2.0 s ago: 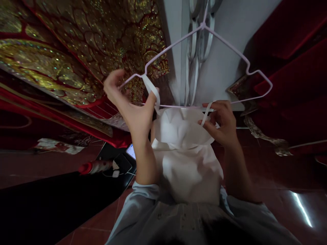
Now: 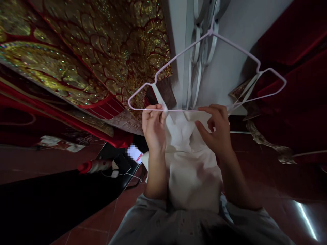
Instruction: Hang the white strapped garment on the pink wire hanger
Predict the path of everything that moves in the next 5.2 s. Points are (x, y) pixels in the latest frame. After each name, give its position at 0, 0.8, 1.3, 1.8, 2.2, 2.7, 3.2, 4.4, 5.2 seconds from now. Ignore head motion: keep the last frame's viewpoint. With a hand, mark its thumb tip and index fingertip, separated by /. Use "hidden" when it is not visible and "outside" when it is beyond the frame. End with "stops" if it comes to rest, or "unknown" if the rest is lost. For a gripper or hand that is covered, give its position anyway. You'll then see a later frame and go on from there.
pink wire hanger: (208, 78) (200, 77) (202, 78) (208, 78) (209, 77) (214, 77) (208, 79) (205, 78) (204, 79)
left hand: (157, 111)/(156, 110) (150, 107)/(158, 109) (156, 108)/(162, 114) (156, 111)/(165, 116) (158, 111)/(168, 115) (141, 109)/(123, 95) (138, 94)/(125, 88) (140, 97)/(148, 105) (111, 105)/(105, 89)
right hand: (197, 122)/(196, 111) (204, 123)/(201, 113) (233, 98)/(236, 86) (279, 93)/(318, 63) (232, 116)/(237, 106) (207, 122)/(211, 113) (201, 126)/(205, 114) (251, 99)/(262, 92) (194, 124)/(192, 112)

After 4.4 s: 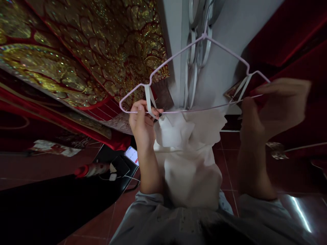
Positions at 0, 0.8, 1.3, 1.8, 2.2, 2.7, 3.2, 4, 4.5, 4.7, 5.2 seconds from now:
left hand: (139, 98)/(146, 106) (110, 106)/(104, 91) (140, 107)/(147, 115) (139, 109)/(147, 116) (139, 108)/(146, 115) (139, 109)/(147, 115) (137, 114)/(130, 111) (141, 98)/(139, 98) (133, 98)/(141, 107) (135, 98)/(142, 108) (139, 101)/(146, 108)
right hand: (244, 98)/(253, 91) (191, 124)/(190, 112) (201, 121)/(199, 110) (242, 99)/(236, 94) (242, 92)/(237, 83) (266, 97)/(265, 98) (208, 114)/(210, 110) (196, 125)/(198, 108) (261, 93)/(268, 88) (237, 90)/(247, 83) (210, 113)/(208, 107)

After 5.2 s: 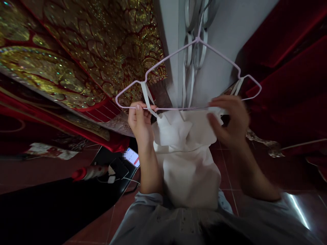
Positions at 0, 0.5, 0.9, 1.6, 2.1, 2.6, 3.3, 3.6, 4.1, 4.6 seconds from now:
left hand: (138, 102)/(145, 109) (130, 107)/(141, 100) (138, 106)/(140, 103) (139, 106)/(146, 113) (142, 106)/(149, 113) (125, 105)/(116, 99) (129, 101)/(139, 110) (129, 101)/(138, 111) (131, 102)/(139, 113) (134, 105)/(143, 110)
right hand: (207, 113)/(206, 107) (189, 119)/(186, 116) (192, 120)/(189, 120) (246, 88)/(242, 77) (225, 107)/(229, 99) (204, 120)/(207, 110) unknown

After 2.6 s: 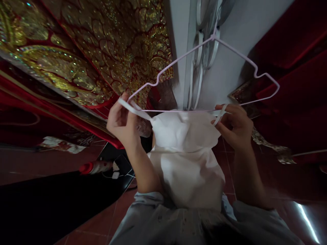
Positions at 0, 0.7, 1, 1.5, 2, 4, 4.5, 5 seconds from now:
pink wire hanger: (208, 80) (205, 80) (206, 81) (209, 81) (205, 80) (202, 80) stops
left hand: (132, 103)/(124, 98) (137, 100)/(146, 109) (137, 100)/(144, 110) (138, 100)/(146, 111) (141, 103)/(150, 109) (141, 102)/(150, 112) stops

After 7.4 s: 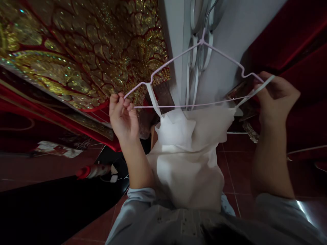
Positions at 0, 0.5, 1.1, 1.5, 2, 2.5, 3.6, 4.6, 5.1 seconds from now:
left hand: (121, 98)/(118, 97) (131, 101)/(133, 101) (173, 119)/(172, 119) (114, 109)/(118, 100) (144, 102)/(150, 113) (144, 99)/(148, 111) (148, 92)/(145, 90) (143, 104)/(148, 112) (145, 107)/(150, 114)
right hand: (249, 85)/(257, 79) (240, 90)/(247, 75) (196, 121)/(196, 112) (195, 121)/(194, 111) (235, 106)/(246, 95) (278, 82)/(278, 72) (212, 116)/(208, 114) (235, 92)/(248, 88) (251, 88)/(265, 74)

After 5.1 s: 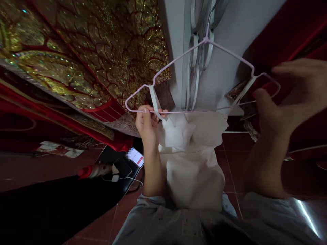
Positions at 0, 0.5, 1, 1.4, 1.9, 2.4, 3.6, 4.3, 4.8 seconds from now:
pink wire hanger: (204, 82) (207, 80) (203, 80) (204, 80) (210, 76) (201, 79) (216, 77) (211, 79) (208, 78)
white strapped garment: (193, 158) (194, 156) (194, 158) (191, 157) (184, 156) (192, 156) (184, 156) (188, 157) (191, 153)
left hand: (147, 105)/(151, 112) (149, 108)/(154, 115) (149, 108)/(155, 114) (155, 115)/(162, 113) (131, 106)/(129, 101) (137, 99)/(151, 115) (122, 111)/(121, 110) (139, 96)/(133, 92) (144, 98)/(154, 106)
right hand: (253, 87)/(268, 72) (222, 116)/(231, 104) (240, 107)/(260, 93) (197, 123)/(197, 109) (201, 121)/(201, 109) (230, 105)/(234, 94) (213, 118)/(224, 102) (212, 119)/(220, 103) (265, 88)/(278, 82)

